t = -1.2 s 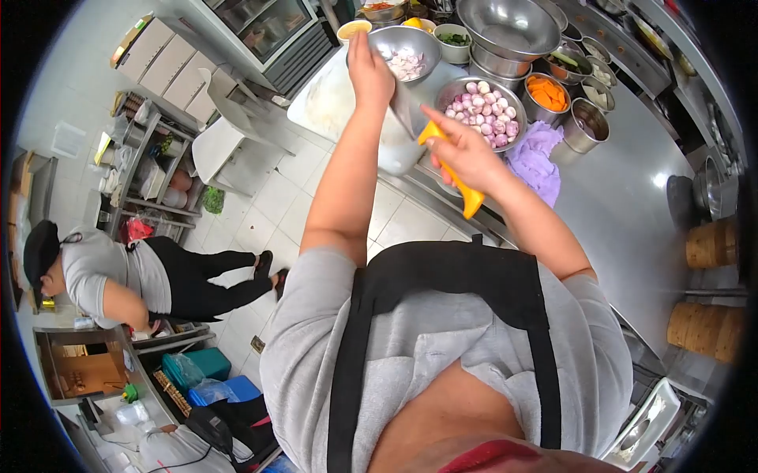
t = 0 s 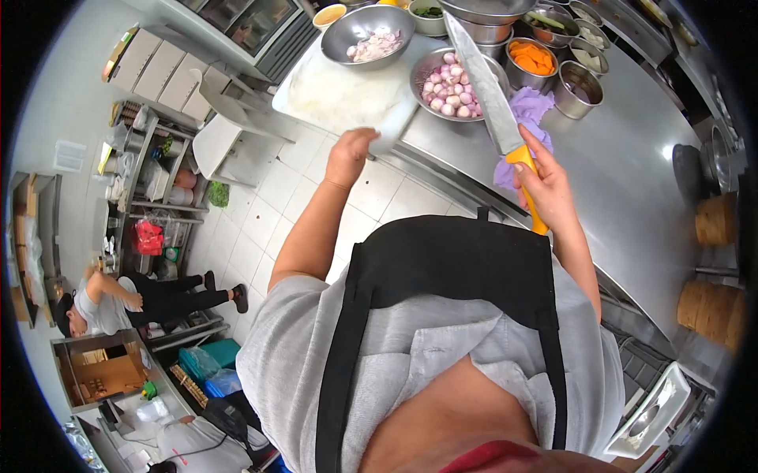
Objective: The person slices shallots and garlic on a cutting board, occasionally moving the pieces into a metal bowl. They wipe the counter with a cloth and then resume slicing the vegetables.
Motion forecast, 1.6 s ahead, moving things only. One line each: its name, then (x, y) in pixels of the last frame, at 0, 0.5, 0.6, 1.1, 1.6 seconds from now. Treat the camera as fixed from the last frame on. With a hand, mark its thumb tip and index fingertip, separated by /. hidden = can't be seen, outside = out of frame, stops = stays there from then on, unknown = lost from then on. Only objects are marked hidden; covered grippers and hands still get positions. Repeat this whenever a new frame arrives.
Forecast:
yellow-handled chef's knife: (502, 128) (533, 146) (534, 151) (479, 149) (419, 157)
small peeled shallot: hidden hidden hidden (397, 79) (357, 115)
left hand: (369, 137)/(377, 132) (420, 48)/(428, 38) (441, 76)/(448, 68) (397, 76)/(395, 67) (359, 115)/(353, 108)
right hand: (518, 165)/(518, 127) (543, 188)/(547, 149) (544, 191)/(549, 154) (500, 188)/(496, 150) (441, 177)/(428, 149)

